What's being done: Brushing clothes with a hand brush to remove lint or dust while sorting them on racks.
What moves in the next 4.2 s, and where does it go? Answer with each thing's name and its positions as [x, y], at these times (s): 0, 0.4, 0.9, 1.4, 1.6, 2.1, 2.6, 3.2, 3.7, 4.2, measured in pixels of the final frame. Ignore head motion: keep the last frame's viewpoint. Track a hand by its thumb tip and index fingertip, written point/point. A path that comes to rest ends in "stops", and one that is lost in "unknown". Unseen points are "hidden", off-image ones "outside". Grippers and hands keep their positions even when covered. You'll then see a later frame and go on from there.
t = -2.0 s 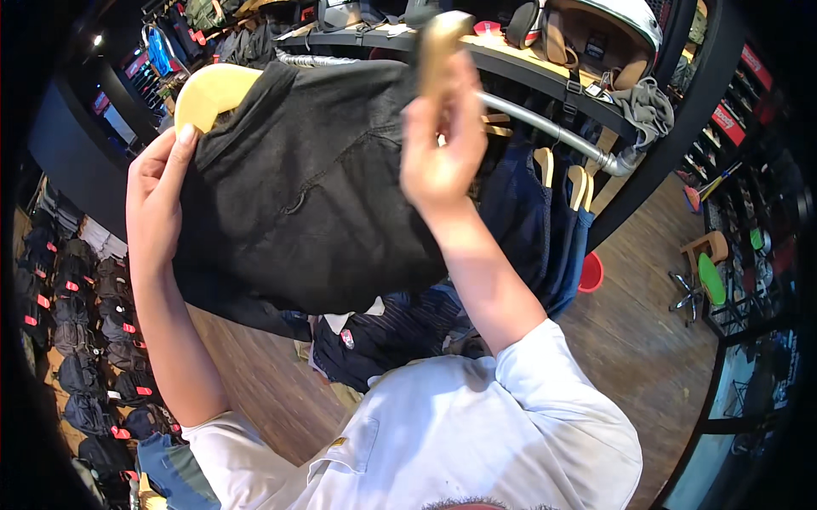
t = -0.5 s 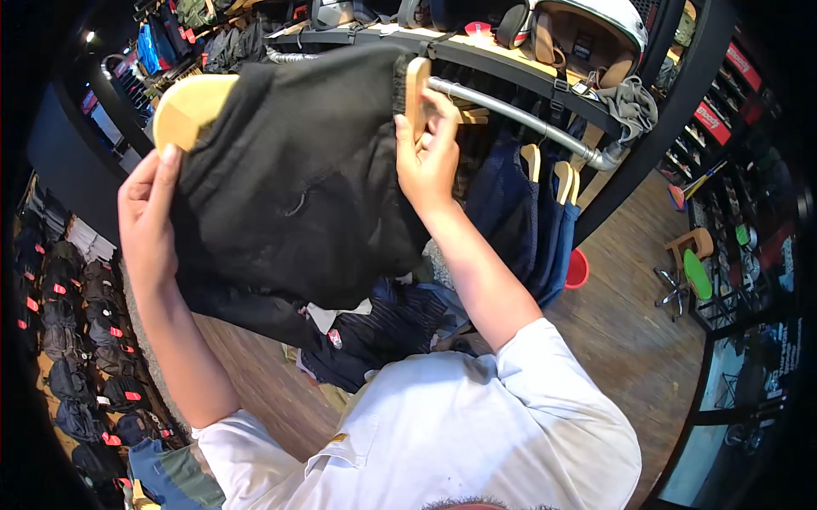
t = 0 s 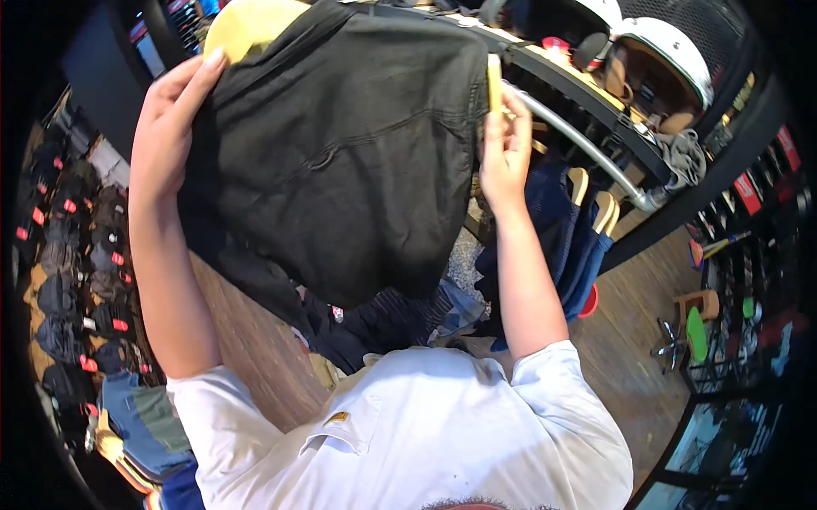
plain black collared shirt: [338, 166] [318, 164] [327, 150] [385, 258] [388, 224] [373, 240] [424, 252] [472, 252] [494, 265] [517, 282]
wooden hanger: [253, 25] [251, 32] [248, 41] [278, 85] [326, 66] [372, 121] [481, 181] [536, 170] [571, 177] [596, 187]
wooden hand brush: [493, 87] [488, 125] [285, 313] [402, 168] [465, 113] [491, 56] [528, 110] [554, 126] [549, 230] [586, 201]
left hand: [212, 62]/[236, 59] [190, 58]/[212, 52] [233, 45]/[258, 45] [306, 102]/[310, 90] [323, 99]/[319, 84] [361, 158]/[354, 137] [435, 199]/[443, 186] [504, 186]/[503, 179] [554, 196]/[552, 174] [582, 211]/[587, 189]
right hand: [488, 120]/[490, 105] [473, 145]/[489, 128] [309, 298]/[291, 285] [377, 195]/[398, 161] [424, 151]/[439, 115] [435, 74]/[460, 33] [486, 168]/[508, 124] [530, 121]/[560, 124] [531, 223]/[547, 212] [565, 204]/[590, 185]

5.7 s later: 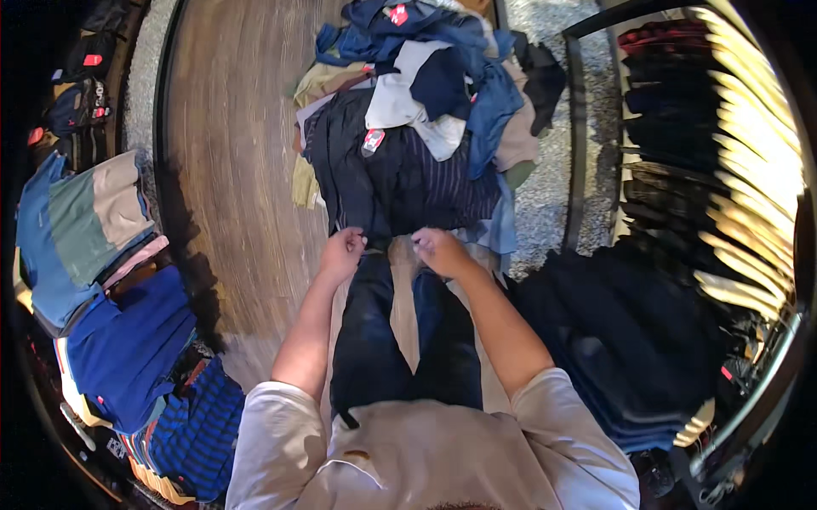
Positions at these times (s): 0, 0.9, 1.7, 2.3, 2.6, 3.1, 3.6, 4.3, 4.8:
black dotted shirt with XL tag: [364, 172] [365, 163] outside outside [648, 477] outside outside hidden hidden
wooden hanger: [745, 270] [745, 270] [745, 270] [745, 270] [745, 270] [722, 219] [728, 288] [693, 314] [774, 377]
left hand: [363, 241]/[360, 232] [331, 181]/[323, 177] unknown
right hand: [414, 251]/[413, 240] [407, 199]/[417, 187] [482, 280]/[486, 257] [708, 425]/[727, 413] [727, 351]/[726, 333] [745, 245]/[760, 254] [750, 334]/[762, 313] [702, 360]/[708, 343] [721, 419]/[737, 416]

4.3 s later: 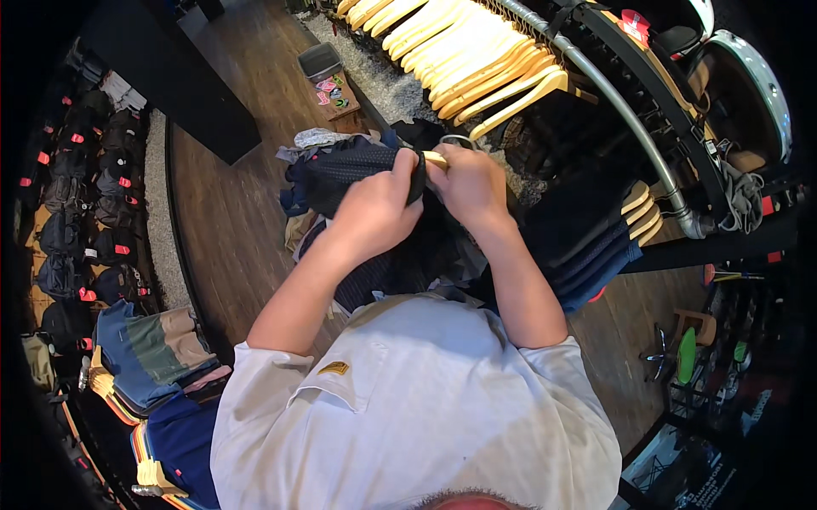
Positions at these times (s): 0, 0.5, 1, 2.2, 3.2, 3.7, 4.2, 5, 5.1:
black dotted shirt with XL tag: [377, 204] [356, 201] [324, 205] [407, 157] [493, 186] [542, 200] [536, 177] [553, 207] [553, 206]
wooden hanger: [435, 159] [399, 117] [340, 101] [371, 32] [530, 103] [609, 138] [591, 139] stops
left hand: [414, 194]/[409, 166] [354, 134]/[349, 91] [280, 132]/[275, 80] [308, 93]/[300, 55] [567, 52]/[540, 54] [631, 104]/[610, 101] [497, 167]/[493, 153] [500, 199]/[495, 186] [491, 208]/[488, 197]
right hand: [427, 163]/[441, 156] [428, 155]/[437, 141] [407, 132]/[410, 128] [443, 76]/[472, 65] [550, 151]/[560, 154] [602, 169]/[606, 181] [593, 190]/[606, 186] [556, 200]/[553, 229] [561, 205]/[557, 222]

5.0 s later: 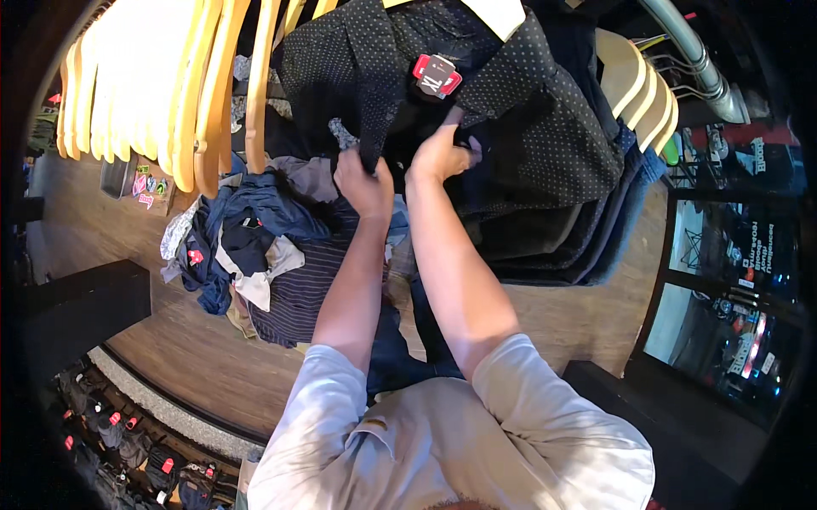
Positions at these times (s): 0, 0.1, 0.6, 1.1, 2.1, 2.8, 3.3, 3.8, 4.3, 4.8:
black dotted shirt with XL tag: [453, 115] [453, 115] [452, 116] [428, 146] [431, 264] [415, 283] [410, 284] [411, 300] [411, 310] [416, 314]
left hand: [380, 156]/[361, 146] [378, 174]/[363, 165] [364, 243]/[352, 237] [382, 304]/[372, 297] [442, 377]/[436, 379] [397, 387]/[408, 381] [393, 385]/[396, 381] [412, 399]/[412, 393] [419, 402]/[416, 396] [427, 403]/[420, 396]
right hand: [452, 106]/[471, 138] [465, 111]/[471, 130] [469, 169]/[465, 176] [404, 294]/[409, 289] [437, 378]/[437, 369] [420, 400]/[416, 392] [427, 384]/[429, 372] [431, 391]/[434, 383] [435, 396]/[438, 387] [434, 402]/[436, 393]

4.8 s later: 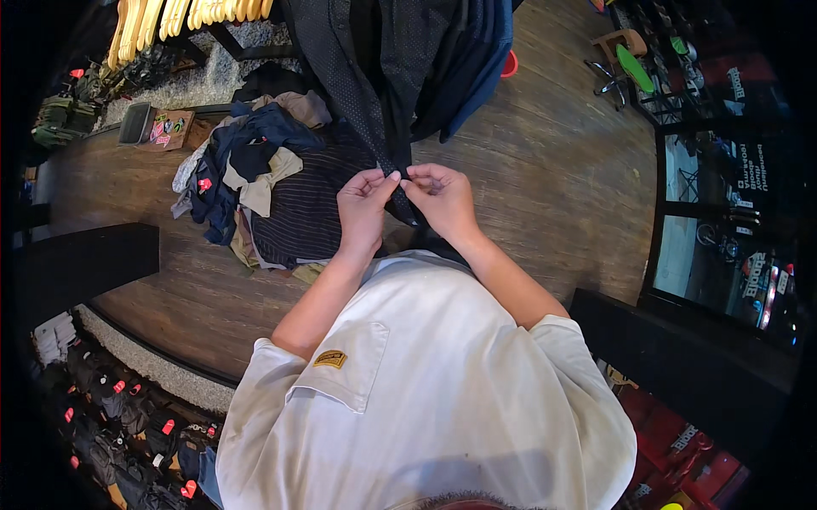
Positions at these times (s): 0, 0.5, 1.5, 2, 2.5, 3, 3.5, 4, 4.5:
black dotted shirt with XL tag: [373, 70] [372, 66] [381, 51] [376, 56] stops
left hand: [394, 174]/[389, 173] [403, 177]/[405, 178] [432, 154]/[426, 165] [411, 166]/[402, 149] [399, 141]/[402, 140] [400, 147]/[401, 151] [404, 143]/[405, 151] [407, 149]/[395, 166] [406, 148]/[394, 162]
right hand: [404, 182]/[405, 174] [411, 182]/[414, 175] [439, 174]/[445, 166] [413, 160]/[413, 154] [411, 163]/[421, 140] [429, 143]/[430, 139] [422, 145]/[426, 139] [417, 148]/[418, 146] [416, 149]/[418, 145]

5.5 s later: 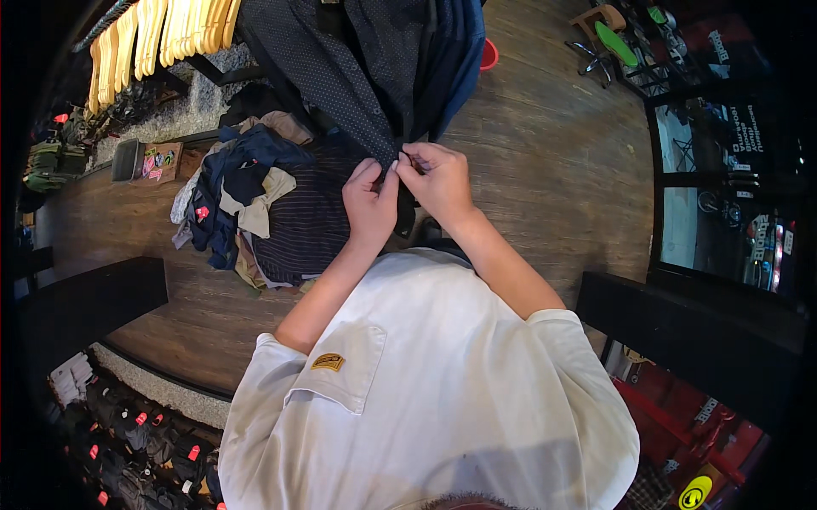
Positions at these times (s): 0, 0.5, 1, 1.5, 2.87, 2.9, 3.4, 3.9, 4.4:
black dotted shirt with XL tag: [347, 74] [347, 69] [342, 66] [343, 62] [356, 33] [356, 32] [355, 32] [349, 24] [347, 24]
left hand: [395, 166]/[386, 178] [400, 166]/[397, 168] [394, 156]/[394, 162] [376, 150]/[390, 155] [374, 103]/[373, 107] [378, 103]/[377, 107] [381, 106]/[372, 106] [369, 103]/[360, 91] [369, 100]/[365, 91]
right hand: [402, 158]/[406, 148] [409, 150]/[412, 146] [407, 155]/[415, 150] [401, 137]/[409, 124] [395, 109]/[396, 107] [395, 109]/[396, 107] [392, 106]/[391, 102] [378, 95]/[383, 91] [381, 95]/[382, 91]

